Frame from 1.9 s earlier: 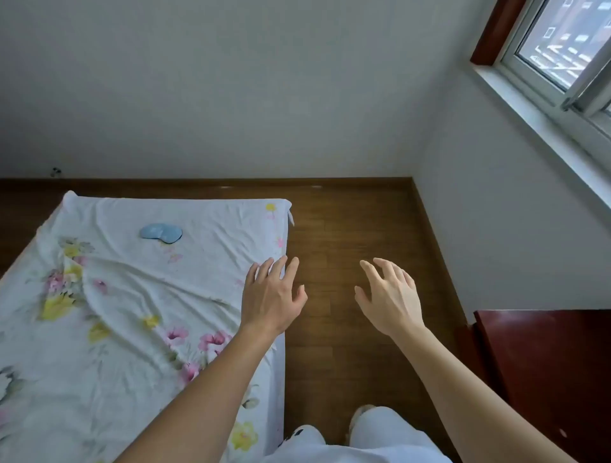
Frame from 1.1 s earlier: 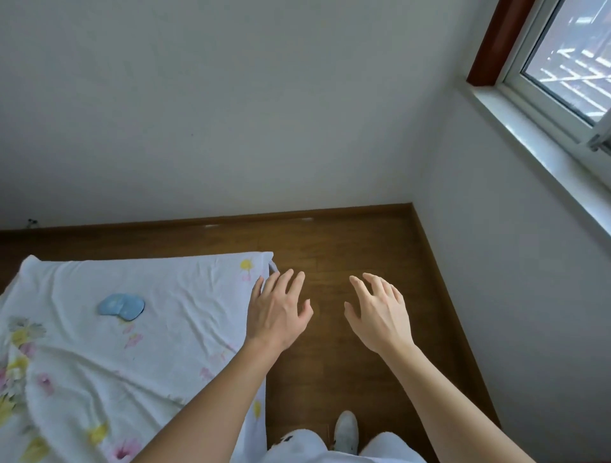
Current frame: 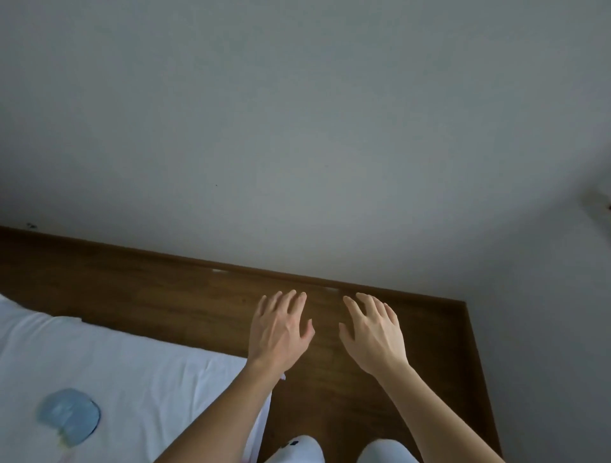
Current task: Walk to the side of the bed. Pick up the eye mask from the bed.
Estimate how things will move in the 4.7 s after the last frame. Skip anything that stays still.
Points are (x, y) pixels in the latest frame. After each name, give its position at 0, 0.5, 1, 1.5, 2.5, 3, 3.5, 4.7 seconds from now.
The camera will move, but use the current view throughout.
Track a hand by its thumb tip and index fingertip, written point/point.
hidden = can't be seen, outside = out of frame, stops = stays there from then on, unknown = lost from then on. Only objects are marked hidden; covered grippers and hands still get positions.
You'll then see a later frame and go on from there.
left hand: (311, 322)/(301, 296) (283, 238)/(272, 222) (251, 204)/(234, 198) (185, 213)/(166, 212) (10, 283)/outside (20, 328)/(10, 354) (65, 371)/(49, 396) (82, 421)/(71, 427)
right hand: (340, 325)/(348, 301) (306, 234)/(308, 218) (268, 195)/(262, 185) (199, 200)/(188, 190) (20, 270)/outside outside (15, 365)/outside (52, 411)/(52, 423)

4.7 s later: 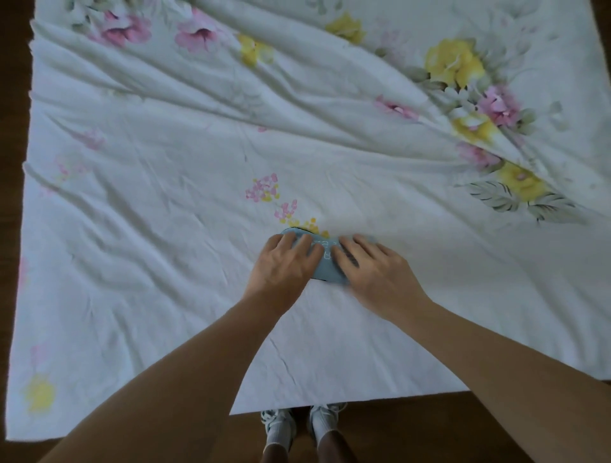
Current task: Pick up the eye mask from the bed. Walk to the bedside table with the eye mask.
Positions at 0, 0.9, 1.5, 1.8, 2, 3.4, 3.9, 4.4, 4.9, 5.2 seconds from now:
light blue eye mask: (327, 256) (277, 262) hidden hidden hidden hidden hidden hidden hidden hidden
left hand: (294, 266)/(308, 254) (248, 355)/(268, 285) unknown
right hand: (357, 264)/(345, 249) (288, 164)/(290, 108) unknown

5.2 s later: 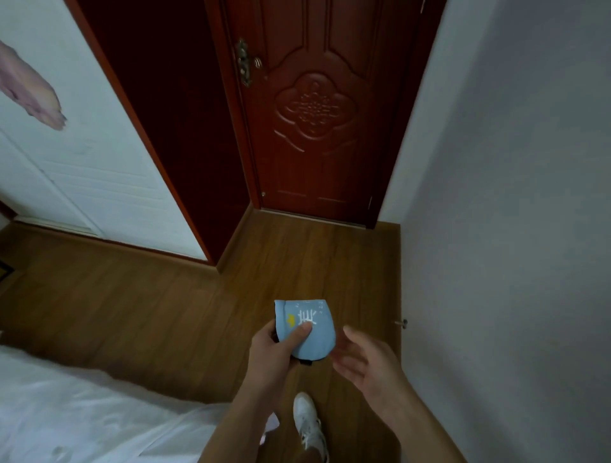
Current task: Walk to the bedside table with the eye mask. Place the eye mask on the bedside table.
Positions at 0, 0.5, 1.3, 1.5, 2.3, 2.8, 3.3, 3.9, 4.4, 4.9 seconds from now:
light blue eye mask: (305, 329) (247, 228) (129, 179) (104, 181) outside outside outside outside outside outside
left hand: (309, 330)/(305, 322) (250, 224)/(247, 227) (129, 166)/(128, 178) (103, 167)/(103, 181) outside outside outside outside outside outside
right hand: (340, 334)/(335, 333) (271, 213)/(272, 222) (142, 157)/(138, 161) (113, 161)/(111, 168) outside outside outside outside outside outside

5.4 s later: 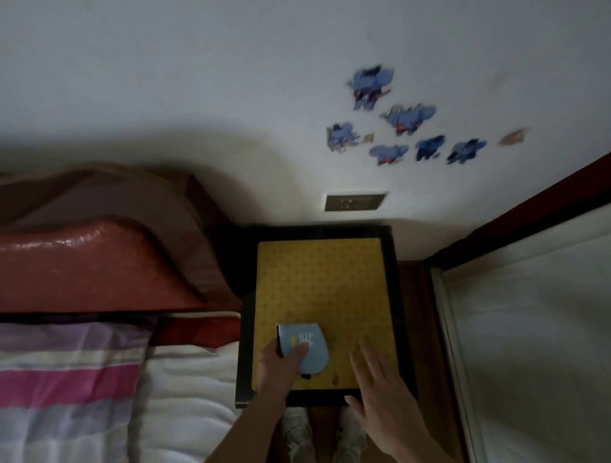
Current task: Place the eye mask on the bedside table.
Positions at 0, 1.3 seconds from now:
light blue eye mask: (303, 347) (310, 314)
left hand: (306, 346)/(298, 342) (321, 360)/(314, 320)

